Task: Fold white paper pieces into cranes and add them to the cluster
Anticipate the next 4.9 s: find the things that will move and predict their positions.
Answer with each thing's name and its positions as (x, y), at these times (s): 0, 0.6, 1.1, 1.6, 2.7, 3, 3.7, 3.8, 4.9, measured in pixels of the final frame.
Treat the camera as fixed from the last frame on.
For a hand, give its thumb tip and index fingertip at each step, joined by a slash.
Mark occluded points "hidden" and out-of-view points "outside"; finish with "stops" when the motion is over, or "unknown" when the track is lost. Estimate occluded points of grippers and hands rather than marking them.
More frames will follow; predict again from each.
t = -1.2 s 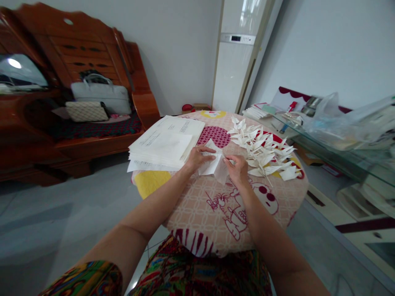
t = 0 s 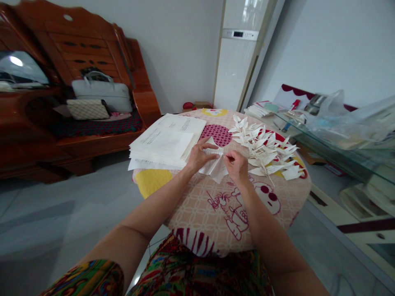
left hand: (219, 157)/(218, 148) (218, 156)/(218, 148) (218, 157)/(219, 148) (218, 157)/(218, 149) (219, 156)/(218, 145) (219, 154)/(219, 145) (219, 154)/(221, 149) (220, 154)/(221, 150) (224, 155)/(222, 155)

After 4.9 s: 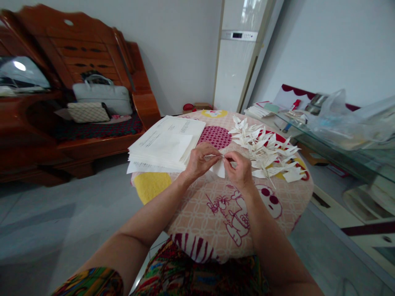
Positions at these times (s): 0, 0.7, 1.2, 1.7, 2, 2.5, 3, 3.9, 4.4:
folded white paper: (219, 166) (219, 166) (220, 166) (220, 166) (220, 167) (220, 167) (219, 169) (220, 175) (221, 178)
left hand: (224, 157)/(221, 158) (224, 157)/(222, 157) (223, 158)/(223, 156) (224, 158)/(221, 158) (224, 158)/(221, 159) (223, 158)/(221, 156) (225, 160)/(220, 158) (221, 160)/(218, 164) (218, 166)/(218, 166)
right hand: (226, 159)/(223, 161) (226, 159)/(223, 160) (227, 159)/(223, 160) (227, 159)/(223, 160) (227, 159)/(222, 160) (226, 159)/(221, 160) (226, 160)/(222, 161) (223, 163)/(223, 162) (226, 167)/(227, 169)

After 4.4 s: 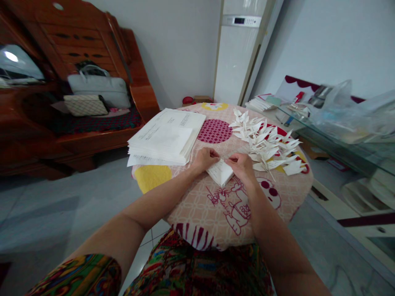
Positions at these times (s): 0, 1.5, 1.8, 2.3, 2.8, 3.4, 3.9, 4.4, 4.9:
left hand: (218, 160)/(218, 159) (220, 187)/(226, 175) (219, 183)/(225, 176) (218, 178)/(223, 177) (222, 184)/(223, 178) (224, 185)/(221, 180) (219, 174)/(223, 173) (218, 174)/(225, 167) (216, 174)/(225, 167)
right hand: (226, 160)/(227, 162) (228, 166)/(226, 163) (229, 166)/(226, 165) (233, 176)/(227, 166) (230, 182)/(225, 170) (229, 179)/(226, 173) (226, 176)/(226, 172) (228, 174)/(223, 166) (225, 172)/(225, 163)

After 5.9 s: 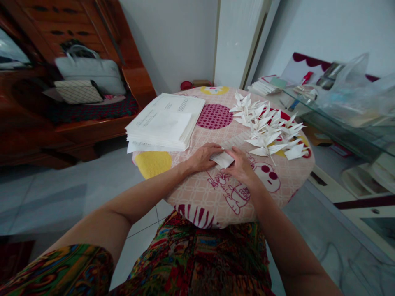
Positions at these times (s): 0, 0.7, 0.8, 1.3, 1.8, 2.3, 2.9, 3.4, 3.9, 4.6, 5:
folded white paper: (223, 160) (222, 159) (222, 160) (219, 158) (219, 158) (222, 162) (223, 159) (221, 156) (225, 165) (228, 171) (229, 168)
left hand: (213, 161)/(224, 151) (212, 163)/(222, 163) (212, 163)/(221, 162) (209, 148)/(213, 147) (220, 146)/(216, 147) (213, 157)/(226, 156) (210, 160)/(220, 162) (213, 155)/(218, 142) (216, 161)/(223, 155) (217, 168)/(228, 164) (217, 167)/(228, 163)
right hand: (220, 170)/(223, 150) (223, 174)/(220, 166) (224, 175)/(220, 168) (225, 174)/(221, 170) (225, 174)/(220, 170) (228, 171)/(223, 166) (234, 155)/(230, 158) (225, 150)/(229, 149) (230, 157)/(228, 158) (234, 166)/(229, 165) (234, 164)/(228, 163)

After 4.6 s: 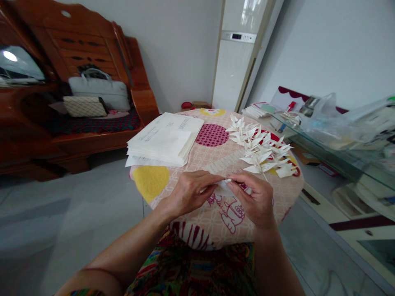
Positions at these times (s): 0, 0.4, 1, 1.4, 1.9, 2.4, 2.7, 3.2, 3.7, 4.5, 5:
folded white paper: (225, 187) (225, 184) (223, 190) (221, 181) (218, 173) stops
left hand: (214, 184)/(224, 180) (214, 183)/(224, 179) (217, 184)/(223, 180) (218, 171)/(223, 164) (211, 166)/(219, 164) (206, 168)/(221, 170) (210, 168)/(220, 168) (208, 167)/(215, 166) (211, 178)/(218, 172) (212, 174)/(215, 175) (211, 172)/(214, 174)
right hand: (230, 183)/(226, 181) (230, 181)/(224, 180) (230, 179)/(225, 180) (227, 163)/(227, 167) (222, 160)/(221, 162) (228, 174)/(224, 172) (227, 175)/(219, 175) (225, 176)/(216, 174) (220, 181)/(217, 174) (221, 178)/(218, 180) (224, 180)/(220, 183)

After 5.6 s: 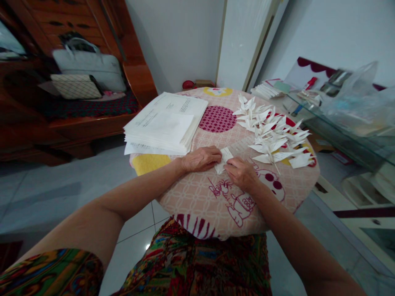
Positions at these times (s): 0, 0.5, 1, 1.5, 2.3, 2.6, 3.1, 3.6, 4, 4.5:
folded white paper: (223, 161) (222, 161) (221, 160) (221, 159) (223, 160) (224, 161) (224, 161) (222, 149) (218, 142) (221, 146)
left hand: (216, 164)/(220, 166) (212, 164)/(216, 169) (215, 164)/(220, 163) (218, 175)/(224, 171) (217, 174)/(223, 165) (216, 173)/(222, 161) (218, 157)/(222, 152) (225, 138)/(220, 141) (219, 131)/(213, 135) (223, 134)/(219, 138)
right hand: (227, 168)/(225, 172) (226, 172)/(222, 171) (222, 174)/(218, 169) (223, 165)/(221, 156) (226, 171)/(223, 158) (234, 170)/(227, 160) (239, 175)/(233, 166) (230, 142)/(228, 143) (225, 138)/(223, 141) (225, 135)/(224, 141)

